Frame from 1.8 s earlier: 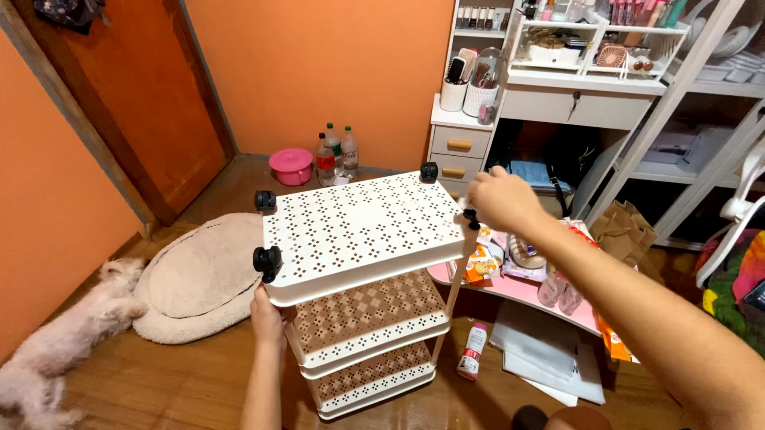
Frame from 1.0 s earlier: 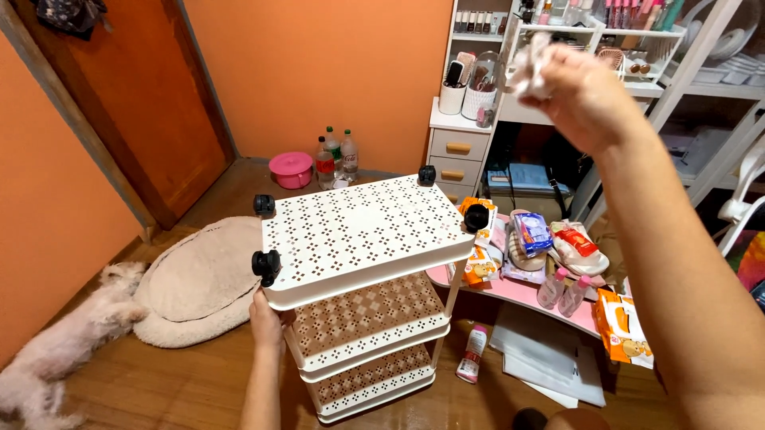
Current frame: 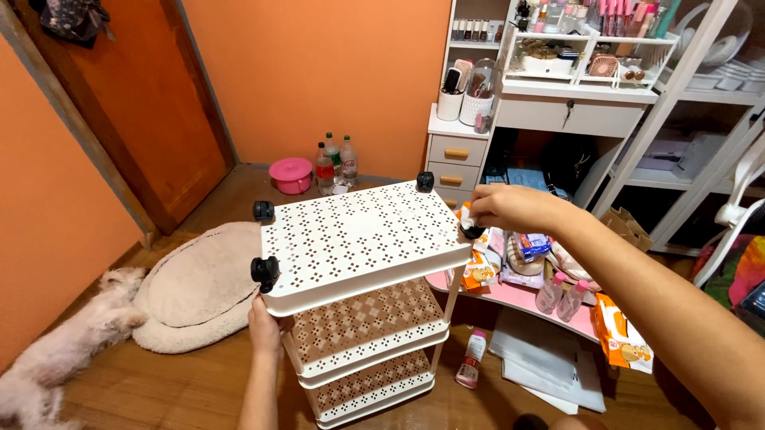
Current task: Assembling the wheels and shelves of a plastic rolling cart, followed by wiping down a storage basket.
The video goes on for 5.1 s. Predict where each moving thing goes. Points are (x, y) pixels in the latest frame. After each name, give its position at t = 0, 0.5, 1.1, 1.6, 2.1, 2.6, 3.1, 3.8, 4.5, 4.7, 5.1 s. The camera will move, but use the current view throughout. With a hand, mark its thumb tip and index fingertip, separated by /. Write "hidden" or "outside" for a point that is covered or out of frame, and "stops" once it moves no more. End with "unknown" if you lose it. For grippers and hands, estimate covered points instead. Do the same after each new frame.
crumpled white wipe: (467, 219) (475, 160) (675, 9) (425, 206) (355, 249) (456, 270) (459, 259) (416, 297) (431, 264) (373, 273) (323, 309)
right hand: (479, 224)/(472, 217) (481, 169)/(473, 168) (647, 23)/(633, 11) (434, 206)/(431, 198) (370, 264)/(362, 256) (457, 280)/(459, 263) (459, 267)/(462, 255) (420, 306)/(419, 297) (432, 267)/(434, 257) (376, 277)/(370, 269) (328, 314)/(322, 306)

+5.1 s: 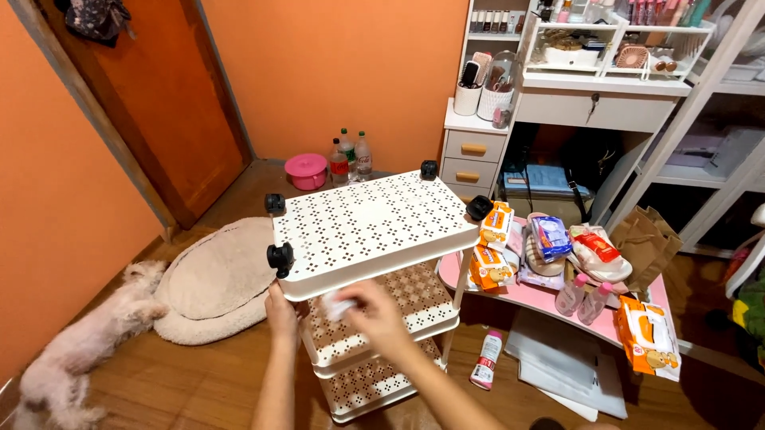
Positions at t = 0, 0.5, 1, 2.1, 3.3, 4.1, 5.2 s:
crumpled white wipe: (336, 305) (325, 287) (310, 244) (303, 191) (286, 215) (414, 238) (411, 233)
left hand: (274, 279)/(298, 286) (283, 285)/(305, 282) (288, 287)/(308, 284) (288, 288)/(308, 283) (288, 289)/(306, 281) (283, 291)/(307, 287) (290, 295)/(314, 298)
right hand: (341, 310)/(335, 301) (341, 285)/(333, 278) (324, 242)/(315, 238) (306, 193)/(301, 191) (285, 221)/(285, 222) (424, 238)/(412, 226) (425, 240)/(410, 230)

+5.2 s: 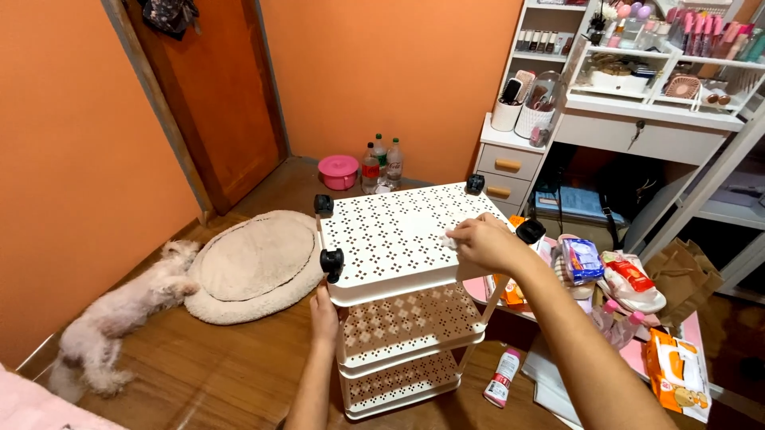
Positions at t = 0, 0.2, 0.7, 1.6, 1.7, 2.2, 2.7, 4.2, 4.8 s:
white three-tier rolling cart: (410, 290) (410, 290) (403, 295) (389, 254) (389, 255) (385, 251) (388, 253) (386, 269) (384, 272)
left hand: (324, 287)/(346, 293) (324, 285)/(345, 292) (355, 290)/(318, 270) (330, 247)/(337, 255) (333, 246)/(339, 253) (329, 241)/(329, 248) (333, 253)/(332, 257) (334, 259)/(332, 270) (326, 264)/(323, 274)
right hand: (463, 248)/(448, 237) (449, 243)/(447, 241) (445, 238)/(441, 229) (369, 299)/(364, 301) (418, 269)/(414, 275) (332, 255)/(325, 278) (350, 254)/(354, 258) (328, 291)/(333, 298) (422, 257)/(434, 261)

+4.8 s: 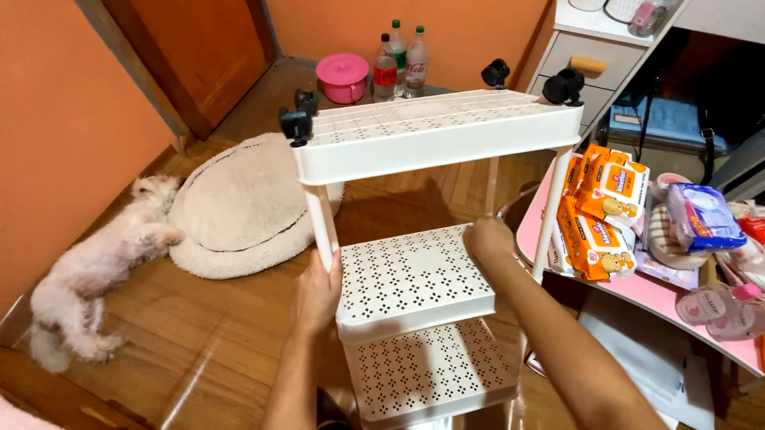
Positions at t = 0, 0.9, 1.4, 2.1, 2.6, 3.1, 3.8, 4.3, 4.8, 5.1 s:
white three-tier rolling cart: (424, 263) (430, 265) (427, 268) (422, 261) (421, 264) (451, 265) (440, 264) (428, 252) (430, 289) (393, 314)
crumpled white wipe: hidden hidden hidden hidden hidden (477, 305) (532, 377) (550, 344) (679, 248) (629, 253)
left hand: (336, 253)/(333, 263) (334, 251)/(331, 259) (333, 248)/(329, 258) (331, 245)/(328, 255) (338, 247)/(331, 257) (353, 247)/(344, 257) (356, 239)/(350, 253) (290, 218)/(298, 226) (244, 285)/(265, 294) (228, 296)/(251, 309)
right hand: (470, 226)/(484, 229) (363, 302)/(360, 298) (494, 288)/(492, 281) (432, 304)/(426, 302) (437, 294)/(436, 281) (481, 298)/(472, 302) (539, 375)/(526, 377) (555, 346)/(543, 337) (700, 242)/(671, 225) (642, 259)/(626, 238)

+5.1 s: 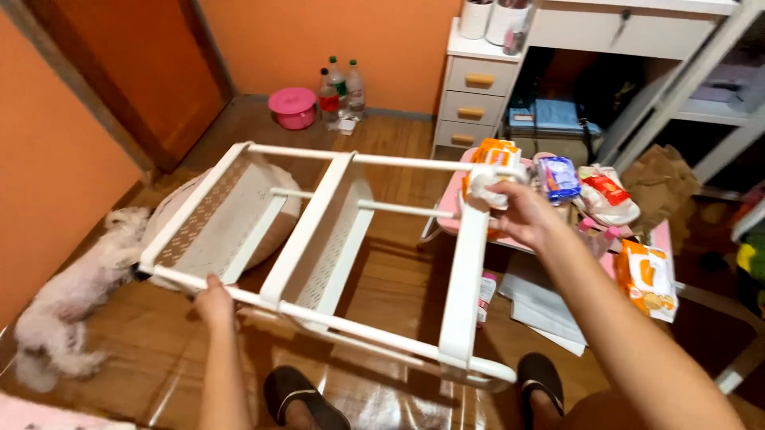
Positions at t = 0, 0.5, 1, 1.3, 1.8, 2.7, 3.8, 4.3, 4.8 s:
white three-tier rolling cart: (325, 239) (323, 259) (385, 248) (383, 230) (360, 226) (365, 249) (462, 270) stops
crumpled white wipe: (486, 186) (482, 178) (385, 128) (333, 134) (283, 153) (443, 193) outside hidden hidden
left hand: (211, 273)/(231, 284) (206, 281)/(215, 285) (331, 328)/(332, 326) (375, 337)/(372, 331) (348, 312)/(349, 311) (311, 221)/(295, 212) outside outside outside
right hand: (491, 187)/(486, 178) (487, 174)/(477, 167) (389, 126)/(388, 134) (333, 133)/(336, 138) (288, 157)/(284, 162) (453, 197)/(441, 186) outside unknown

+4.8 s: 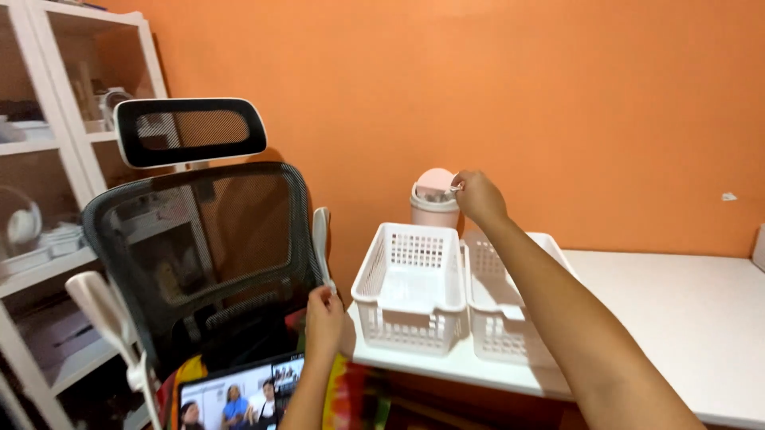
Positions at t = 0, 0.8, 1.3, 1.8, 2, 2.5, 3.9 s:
left hand: (335, 293)/(326, 286) (354, 290)/(341, 286) (319, 265)/(316, 262) (254, 266)/(285, 261) (240, 338)/(222, 289) unknown
right hand: (460, 192)/(455, 185) (441, 217)/(436, 199) (471, 211)/(460, 209) (340, 230)/(328, 239) (208, 311)/(140, 304) unknown

